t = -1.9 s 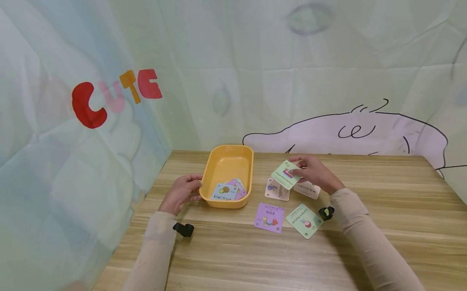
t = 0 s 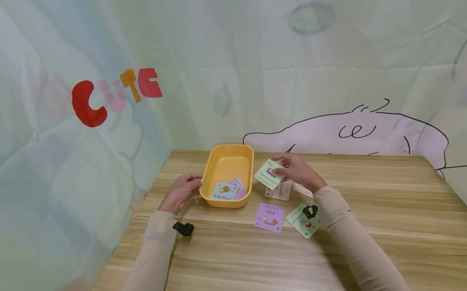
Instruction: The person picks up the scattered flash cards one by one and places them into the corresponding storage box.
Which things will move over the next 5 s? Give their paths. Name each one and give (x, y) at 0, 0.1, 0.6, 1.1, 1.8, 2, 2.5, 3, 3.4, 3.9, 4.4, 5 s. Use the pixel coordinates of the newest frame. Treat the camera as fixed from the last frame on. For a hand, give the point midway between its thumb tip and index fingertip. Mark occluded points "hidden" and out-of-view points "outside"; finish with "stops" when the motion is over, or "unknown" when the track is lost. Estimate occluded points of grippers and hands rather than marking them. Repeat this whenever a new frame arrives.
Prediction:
light green supermarket flash card: (271, 174) (270, 174) (266, 176) (262, 176) (256, 177) (254, 178) (251, 179) (249, 180) (247, 180) (243, 181) (239, 182) (239, 181)
right hand: (262, 165) (262, 166) (257, 167) (254, 167) (248, 169) (246, 169) (243, 171) (241, 171) (238, 172) (235, 172) stops

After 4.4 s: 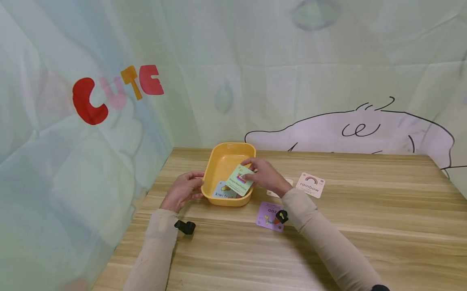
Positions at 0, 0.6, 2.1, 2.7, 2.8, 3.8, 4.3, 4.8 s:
light green supermarket flash card: (241, 180) (241, 180) (229, 186) stops
right hand: (233, 171) (234, 172) (232, 172) (233, 171) (234, 171) (254, 172) (263, 175) (278, 183)

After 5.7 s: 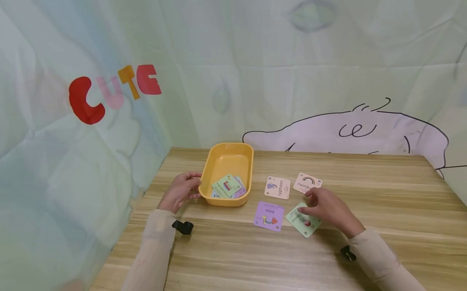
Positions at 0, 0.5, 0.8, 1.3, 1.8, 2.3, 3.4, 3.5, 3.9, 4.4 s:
light green Lantern Festival flash card: (304, 219) (304, 219) (304, 219) (305, 219) (304, 219) (305, 219) (308, 210) (308, 209) (308, 206) (307, 202)
right hand: (292, 203) (296, 213) (296, 216) (296, 219) (296, 213) (298, 212) (299, 202) (299, 201) (299, 198) (298, 194)

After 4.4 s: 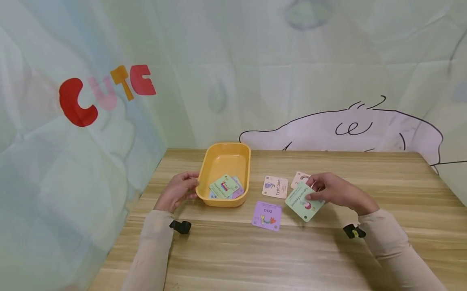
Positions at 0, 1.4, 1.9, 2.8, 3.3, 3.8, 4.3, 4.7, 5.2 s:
light green Lantern Festival flash card: (305, 201) (303, 193) (299, 188) (290, 187) (285, 184) (279, 181) (275, 180) (271, 180) (267, 178)
right hand: (296, 194) (296, 185) (292, 182) (282, 181) (279, 179) (274, 176) (269, 176) (266, 175) (261, 174)

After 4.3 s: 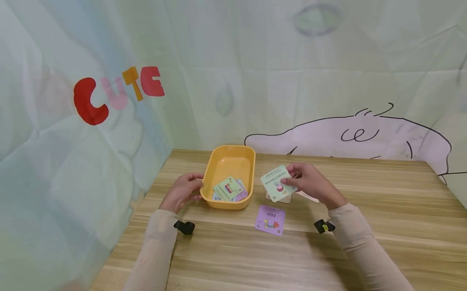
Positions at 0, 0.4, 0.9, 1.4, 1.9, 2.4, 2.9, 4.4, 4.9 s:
light green Lantern Festival flash card: (279, 184) (276, 183) (272, 181) (266, 181) (263, 181) (259, 180) (257, 179) (248, 178) (246, 178)
right hand: (273, 179) (270, 178) (265, 177) (260, 176) (256, 176) (253, 176) (252, 174) (242, 173) (240, 174)

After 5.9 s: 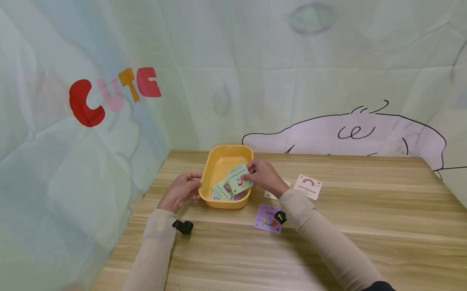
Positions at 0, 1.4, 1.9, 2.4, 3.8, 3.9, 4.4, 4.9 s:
light green Lantern Festival flash card: (239, 179) (232, 190) stops
right hand: (235, 175) (234, 175) (234, 175) (239, 175) (268, 175) (269, 175) (279, 174) (287, 172)

